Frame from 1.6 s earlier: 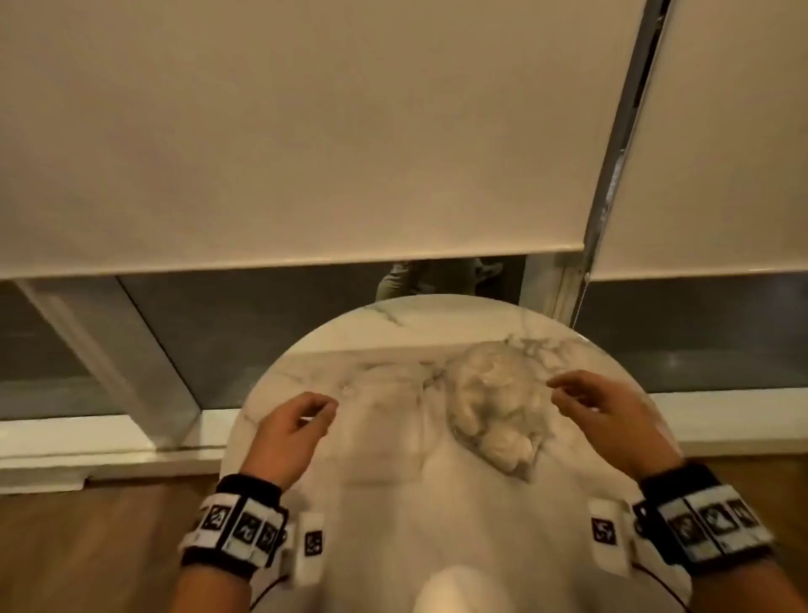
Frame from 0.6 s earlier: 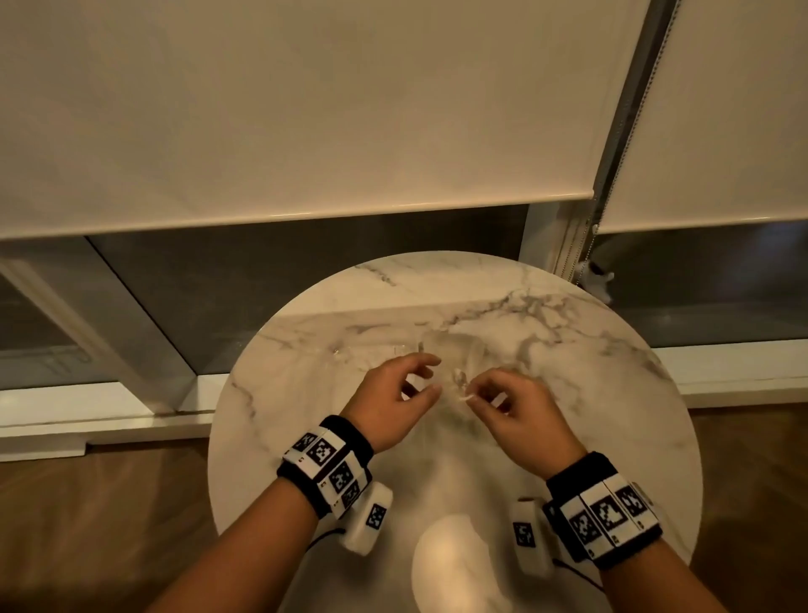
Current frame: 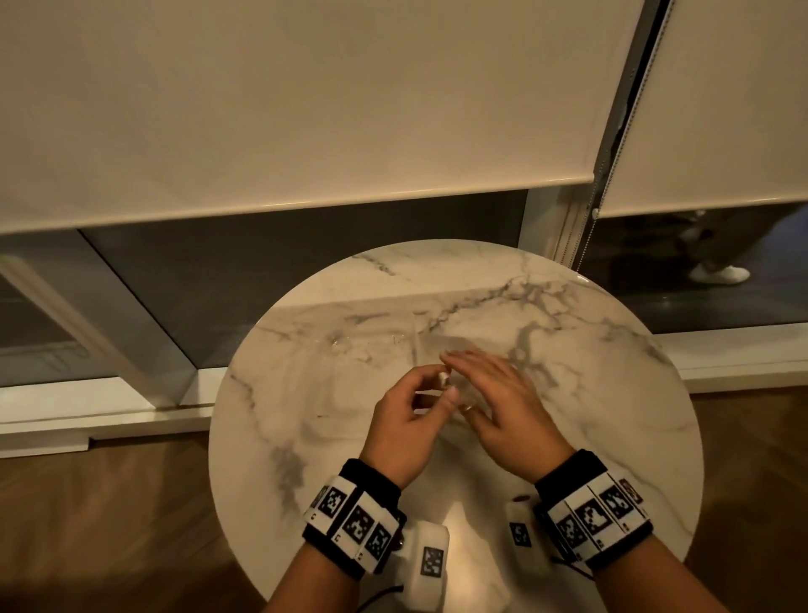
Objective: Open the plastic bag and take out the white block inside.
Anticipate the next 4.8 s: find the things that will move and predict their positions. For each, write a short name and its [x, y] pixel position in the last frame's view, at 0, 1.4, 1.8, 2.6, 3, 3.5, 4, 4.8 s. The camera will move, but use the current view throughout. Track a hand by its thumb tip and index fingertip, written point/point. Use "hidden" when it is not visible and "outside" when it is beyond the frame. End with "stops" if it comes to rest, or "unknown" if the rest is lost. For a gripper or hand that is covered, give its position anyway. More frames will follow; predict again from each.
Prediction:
translucent plastic bag: [457, 411] [465, 420] [469, 439] [482, 434] [496, 434] [510, 401] [497, 327] [505, 339]
left hand: [455, 393]/[452, 372] [478, 403]/[463, 386] [422, 380]/[432, 394] [397, 368]/[406, 367] [404, 410]/[386, 392] [403, 435]/[396, 416] [491, 295]/[478, 265] [488, 265]/[483, 266]
right hand: [469, 407]/[441, 357] [461, 398]/[464, 397] [443, 398]/[449, 403] [496, 392]/[493, 387] [514, 375]/[513, 375] [524, 322]/[535, 346] [500, 288]/[489, 266] [527, 245]/[524, 253]

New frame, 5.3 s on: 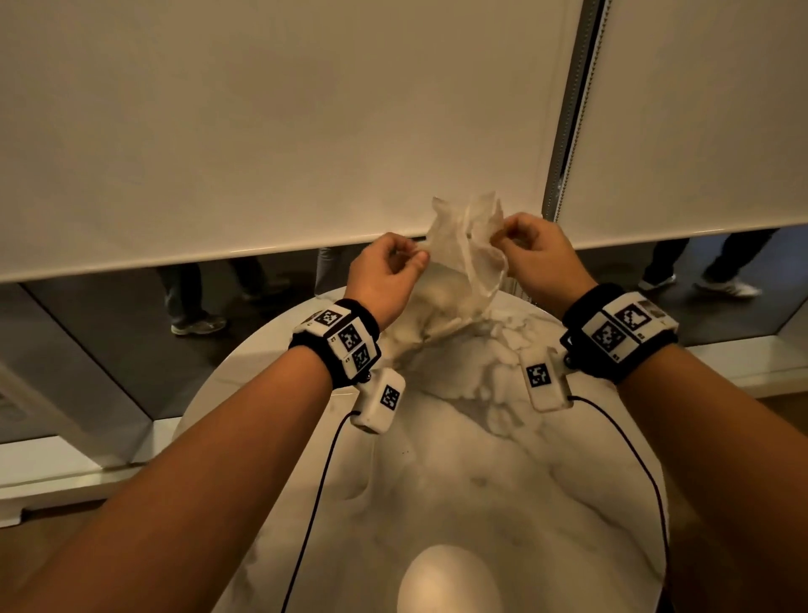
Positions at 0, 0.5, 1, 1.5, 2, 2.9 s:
translucent plastic bag: [448, 284] [471, 371] [473, 411] [465, 400] [471, 395] [468, 391]
left hand: [426, 252]/[419, 252] [408, 376]/[416, 376] [445, 421]/[440, 407] [429, 480]/[443, 450] [427, 399]/[448, 384] [412, 418]/[444, 359]
right hand: [491, 236]/[486, 242] [512, 382]/[503, 383] [546, 432]/[511, 414] [488, 524]/[445, 521] [483, 435]/[461, 404] [468, 471]/[433, 442]

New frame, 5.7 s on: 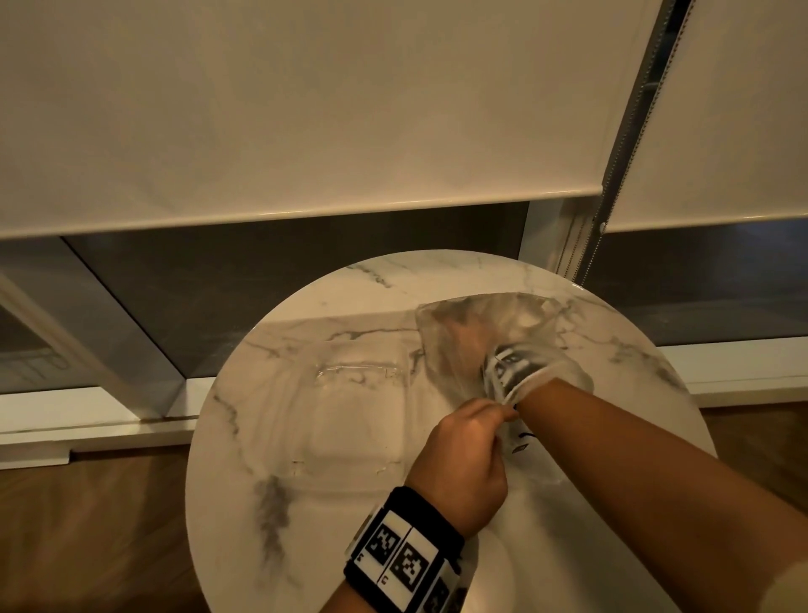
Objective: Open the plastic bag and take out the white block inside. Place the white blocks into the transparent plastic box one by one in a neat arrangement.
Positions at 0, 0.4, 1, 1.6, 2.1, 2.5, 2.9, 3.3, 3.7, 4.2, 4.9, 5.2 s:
translucent plastic bag: [492, 339] [487, 340] [497, 359] [509, 350] stops
transparent plastic box: [356, 420] [356, 420] [356, 420] [356, 420] [356, 420] [356, 420] [356, 420] [378, 440] [392, 447] stops
bunch of white blocks: hidden hidden [505, 354] [499, 420] [520, 383] [459, 389] [426, 413] [460, 410] [463, 397] [421, 432] [449, 412] [481, 440]
left hand: [497, 434]/[525, 407] [492, 431]/[522, 400] [505, 438]/[490, 373] [477, 438]/[480, 406] [431, 439]/[420, 407] [434, 464]/[439, 447] [385, 392]/[438, 395] [433, 500]/[434, 497] [388, 421]/[407, 424] [391, 395]/[439, 408] [472, 413]/[472, 388] [508, 456]/[494, 401]

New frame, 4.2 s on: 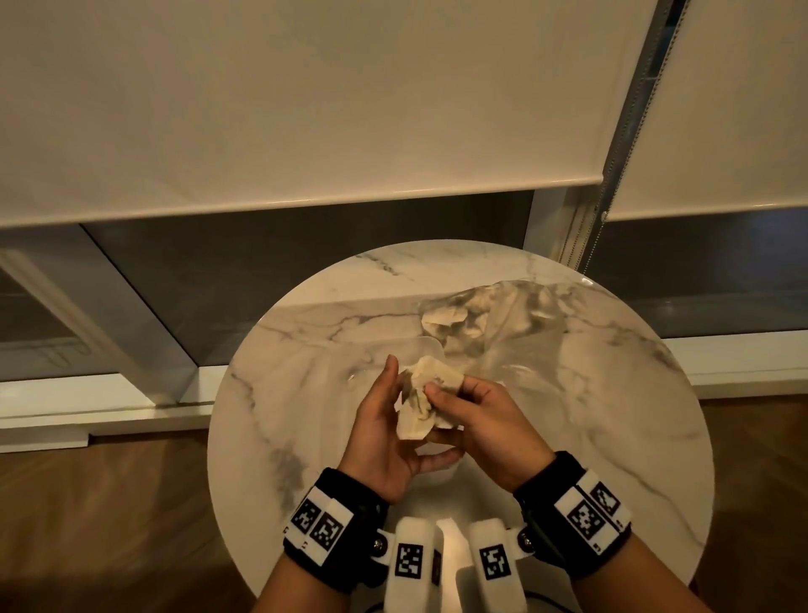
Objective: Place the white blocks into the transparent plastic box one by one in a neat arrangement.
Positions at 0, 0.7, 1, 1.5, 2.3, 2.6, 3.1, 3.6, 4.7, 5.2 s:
bunch of white blocks: [427, 397] [452, 380] [482, 406] [485, 414] [497, 409] [503, 410] [493, 417] [481, 426] [462, 436] [467, 438]
small white block: hidden hidden hidden hidden [467, 402] [441, 390] [351, 364] [363, 362] hidden hidden
small white block: hidden hidden hidden hidden hidden hidden hidden hidden [441, 384] [426, 367]
left hand: [399, 362]/[443, 377] [473, 378]/[474, 357] [506, 417]/[495, 372] [473, 386]/[476, 378] [465, 408]/[458, 397] [428, 386]/[428, 387] [357, 350]/[355, 347] [360, 353]/[355, 350] [429, 332]/[414, 365] [435, 354]/[428, 362]
right hand: [429, 386]/[416, 384] [464, 371]/[425, 369] [477, 377]/[438, 381] [487, 380]/[461, 375] [502, 369]/[476, 366] [503, 364]/[492, 375] [484, 373]/[473, 381] [465, 377]/[437, 392] [441, 389]/[425, 401] [446, 391]/[437, 400]

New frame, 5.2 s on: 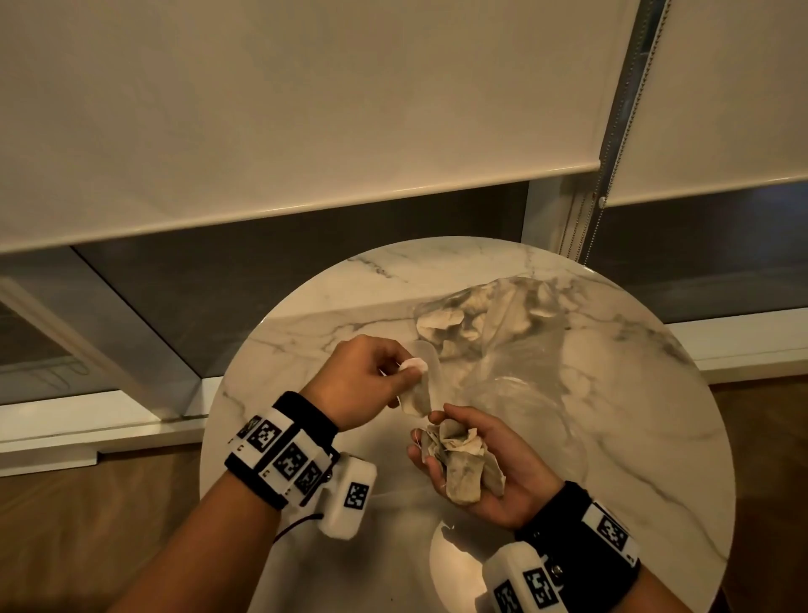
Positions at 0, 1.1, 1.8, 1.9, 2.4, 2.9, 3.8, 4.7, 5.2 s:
bunch of white blocks: [463, 459] [470, 455] [475, 448] [475, 444] [491, 440] [488, 434] [478, 436] stops
small white block: [414, 384] [347, 369] [345, 370] stops
small white block: hidden hidden hidden hidden hidden [461, 425] [387, 407] [341, 390] [342, 386]
left hand: [425, 368]/[419, 377] [336, 359]/[340, 361] [356, 350]/[350, 347] [387, 352]/[380, 353] [498, 482]/[491, 438] [463, 426]/[466, 425] [392, 395]/[388, 388] [347, 383]/[346, 384] [340, 370]/[338, 370]
right hand: [439, 408]/[429, 419] [445, 406]/[437, 415] [456, 395]/[441, 406] [460, 389]/[443, 395] [477, 389]/[455, 392] [477, 391]/[451, 391] [467, 391]/[446, 395] [462, 395]/[441, 400] [462, 395]/[440, 398]

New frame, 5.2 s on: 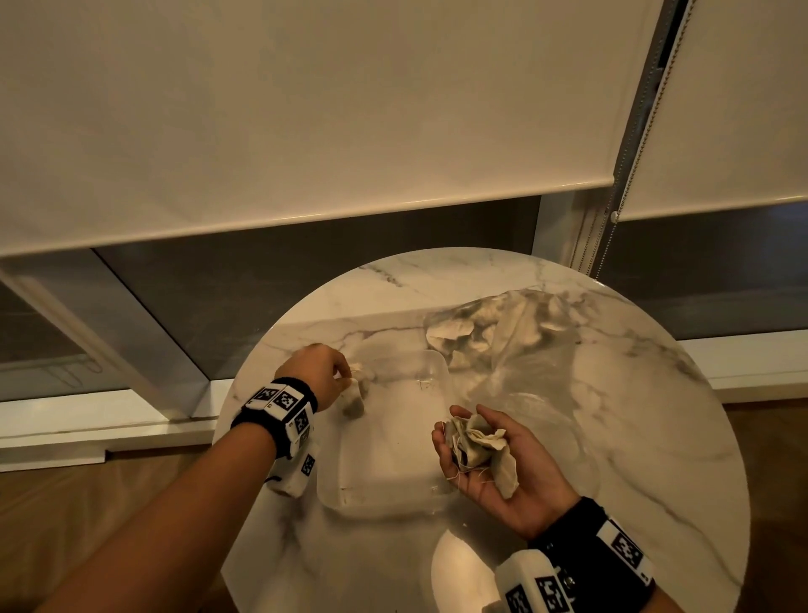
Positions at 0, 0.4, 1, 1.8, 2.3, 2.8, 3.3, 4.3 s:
bunch of white blocks: [482, 450] [483, 449] [479, 448] [492, 440] [488, 436] [487, 438] [487, 437] [474, 434]
small white block: hidden hidden hidden hidden [445, 433] [356, 415] [353, 401] [351, 406]
left hand: [350, 376]/[348, 376] [350, 371]/[346, 370] [396, 358]/[393, 359] [520, 480]/[514, 463] [428, 413]/[445, 415] [352, 402]/[353, 403] [342, 378]/[348, 381] [468, 451]/[472, 421]
right hand: [472, 406]/[450, 409] [473, 404]/[450, 405] [471, 404]/[448, 409] [479, 404]/[460, 409] [487, 405]/[467, 407] [489, 407]/[468, 408] [488, 406]/[466, 408] [491, 405]/[442, 412]

